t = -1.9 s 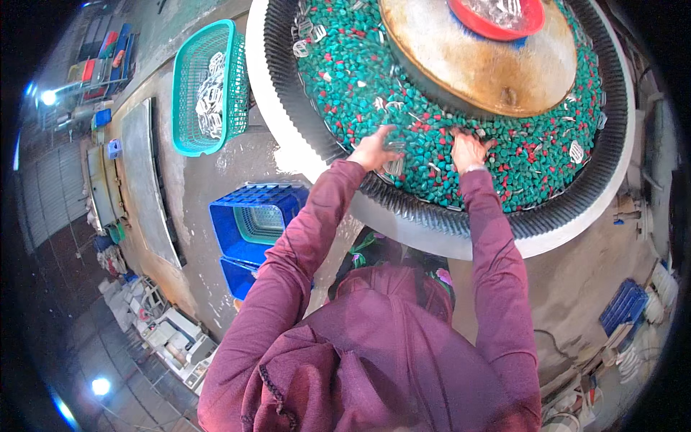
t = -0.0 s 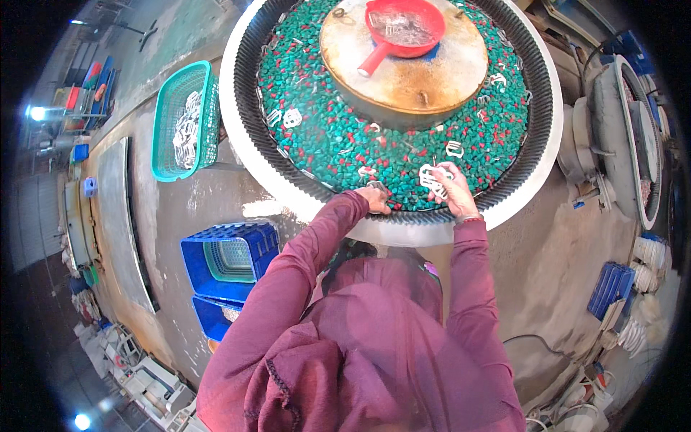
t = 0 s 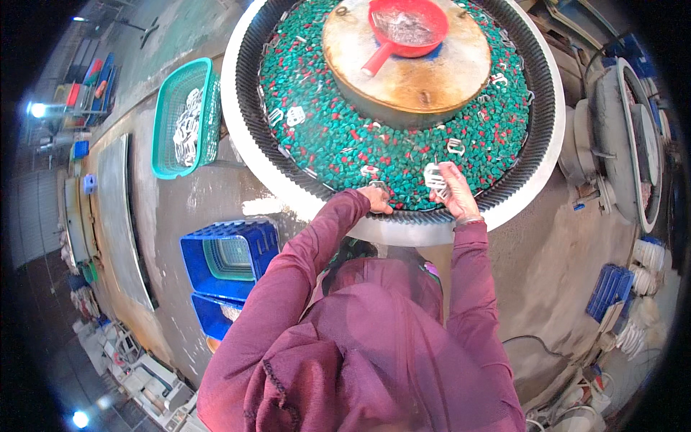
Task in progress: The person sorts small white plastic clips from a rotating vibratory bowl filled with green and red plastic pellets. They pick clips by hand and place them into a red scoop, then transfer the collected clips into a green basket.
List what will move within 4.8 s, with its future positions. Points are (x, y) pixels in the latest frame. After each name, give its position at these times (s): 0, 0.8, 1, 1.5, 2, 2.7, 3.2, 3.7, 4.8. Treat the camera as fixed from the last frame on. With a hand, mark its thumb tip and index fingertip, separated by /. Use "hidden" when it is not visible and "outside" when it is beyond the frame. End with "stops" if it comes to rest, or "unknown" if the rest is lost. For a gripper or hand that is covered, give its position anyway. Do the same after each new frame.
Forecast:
bunch of white clips: (379, 187) (372, 188) (362, 111) hidden hidden hidden hidden hidden hidden
bunch of white clips: (436, 179) (422, 175) (454, 127) hidden hidden hidden hidden hidden hidden
bunch of white clips: hidden hidden hidden hidden hidden (289, 147) (320, 132) (311, 134) hidden
bunch of white clips: hidden hidden hidden hidden hidden hidden (327, 187) (349, 184) (379, 191)
left hand: (390, 212)/(382, 203) (377, 185)/(381, 186) (352, 91)/(370, 95) outside (323, 174)/(319, 170) (304, 175)/(303, 163) (319, 132)/(322, 131) (303, 147)/(317, 137) (340, 191)/(347, 183)
right hand: (443, 170)/(439, 164) (436, 169)/(423, 151) (460, 117)/(449, 111) outside (385, 164)/(387, 149) (373, 191)/(373, 175) (329, 187)/(330, 186) (351, 174)/(354, 175) (378, 190)/(372, 182)

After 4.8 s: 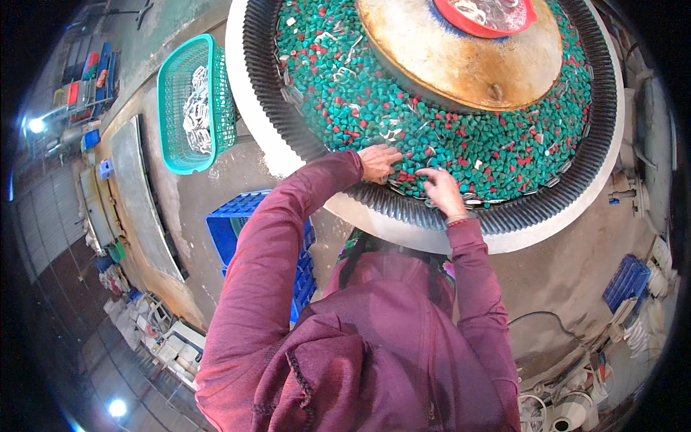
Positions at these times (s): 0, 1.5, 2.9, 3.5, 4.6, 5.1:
bunch of white clips: (425, 186) (454, 170) hidden hidden hidden hidden
bunch of white clips: hidden hidden hidden (384, 132) (411, 152) (376, 164)
left hand: (380, 179)/(388, 170) (404, 113)/(407, 108) (385, 182)/(377, 148) (377, 150)/(377, 128) (411, 156)/(402, 150) (373, 157)/(382, 151)
right hand: (425, 186)/(418, 174) (461, 173)/(466, 174) (460, 71)/(454, 51) outside (443, 188)/(440, 183) (394, 192)/(402, 184)

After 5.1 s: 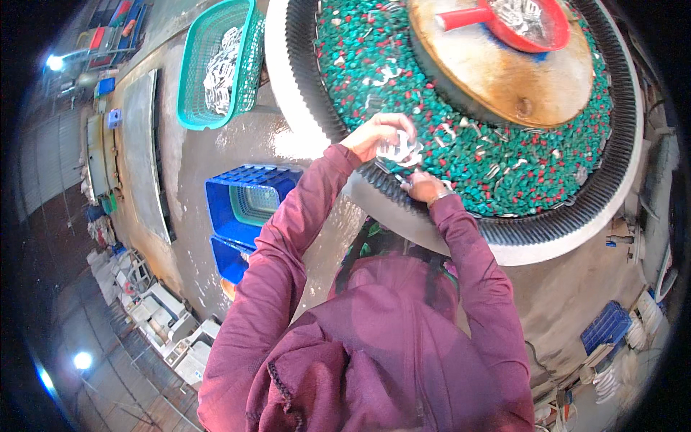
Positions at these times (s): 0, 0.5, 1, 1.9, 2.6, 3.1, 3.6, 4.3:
bunch of white clips: (405, 184) (426, 181) (439, 180) hidden hidden hidden hidden hidden
bunch of white clips: hidden hidden hidden hidden (487, 196) hidden hidden (501, 179)
bunch of white clips: hidden hidden hidden hidden hidden hidden (382, 132) (463, 147)
left hand: (396, 142)/(407, 139) (403, 169)/(400, 167) (396, 183)/(395, 168) (543, 0)/outside (449, 202)/(443, 185) (442, 209)/(438, 195) (381, 133)/(391, 132) (460, 156)/(457, 139)
right hand: (404, 187)/(413, 181) (427, 184)/(430, 182) (445, 184)/(447, 179) (593, 14)/outside (490, 200)/(499, 194) (521, 192)/(536, 183) (533, 196)/(539, 181) (500, 182)/(498, 158)

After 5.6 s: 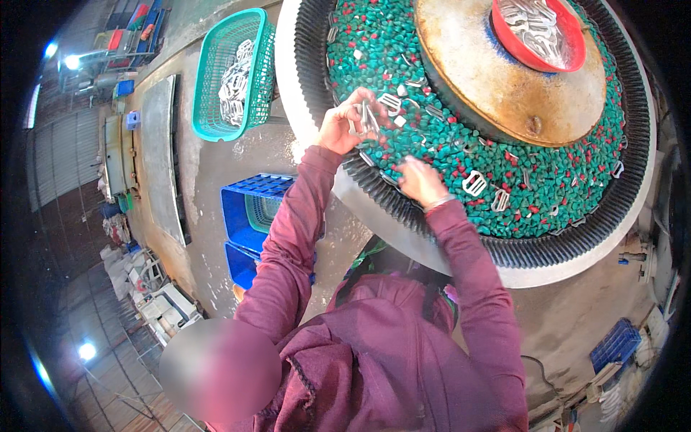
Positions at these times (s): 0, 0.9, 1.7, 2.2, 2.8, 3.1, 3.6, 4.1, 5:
bunch of white clips: (365, 119) (410, 162) hidden hidden hidden hidden hidden hidden hidden
bunch of white clips: hidden hidden hidden (407, 193) (431, 204) (445, 199) (491, 217) (413, 203) (502, 207)
bunch of white clips: hidden hidden hidden hidden hidden (404, 139) (395, 142) (386, 145) (411, 159)
left hand: (357, 112)/(370, 106) (400, 168)/(397, 165) (512, 4)/outside (386, 173)/(385, 165) (399, 164)/(422, 154) (408, 125)/(418, 134) (381, 158)/(377, 153) (400, 137)/(404, 130) (402, 171)/(401, 163)
right hand: (405, 178)/(403, 168) (472, 182)/(462, 173) (562, 98)/(557, 87) (411, 200)/(411, 192) (431, 205)/(437, 203) (456, 197)/(454, 202) (495, 189)/(481, 205) (410, 197)/(415, 191) (506, 197)/(496, 198)

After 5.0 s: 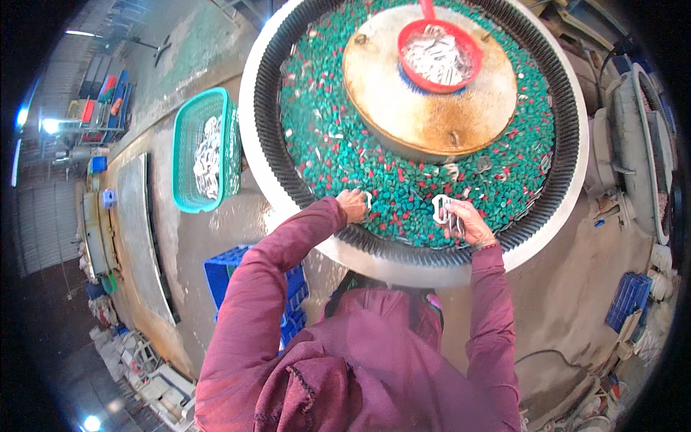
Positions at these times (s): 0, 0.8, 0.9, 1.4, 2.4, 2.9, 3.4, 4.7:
bunch of white clips: hidden hidden hidden (413, 217) (370, 204) (391, 199) (383, 201) hidden
bunch of white clips: hidden hidden hidden hidden (435, 230) (426, 203) (433, 201) hidden
left hand: (360, 213)/(359, 207) (413, 146)/(405, 143) (402, 204)/(401, 200) (408, 224)/(410, 208) (376, 191)/(383, 191) (382, 204)/(396, 183) (386, 188)/(408, 186) (422, 210)/(417, 182)
right hand: (447, 204)/(440, 208) (461, 164)/(458, 168) (441, 203)/(441, 196) (436, 220)/(437, 207) (438, 228)/(443, 223) (433, 204)/(440, 191) (435, 202)/(434, 195) (424, 197)/(406, 188)

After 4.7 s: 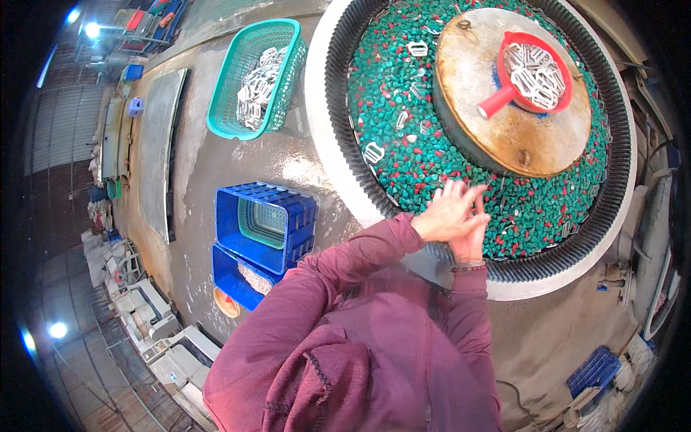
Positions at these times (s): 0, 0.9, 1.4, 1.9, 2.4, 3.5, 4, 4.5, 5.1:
bunch of white clips: hidden (492, 201) (487, 208) (502, 202) (498, 202) (532, 179) hidden hidden hidden
bunch of white clips: hidden (448, 166) (471, 176) (460, 144) (484, 165) (488, 143) hidden hidden hidden
white clip: hidden hidden hidden hidden hidden hidden hidden (442, 176) (451, 223)
left hand: (476, 214)/(480, 185) (444, 162)/(447, 164) (472, 199)/(465, 189) (451, 146)/(452, 139) (493, 189)/(484, 174) (488, 134)/(482, 122) (496, 82)/(486, 75) (388, 193)/(383, 190) (419, 186)/(431, 171)
right hand: (478, 201)/(463, 185) (492, 213)/(498, 179) (492, 218)/(497, 185) (509, 210)/(506, 180) (510, 217)/(507, 174) (549, 191)/(547, 171) (576, 110)/(582, 96) (435, 185)/(454, 174) (446, 230)/(448, 212)

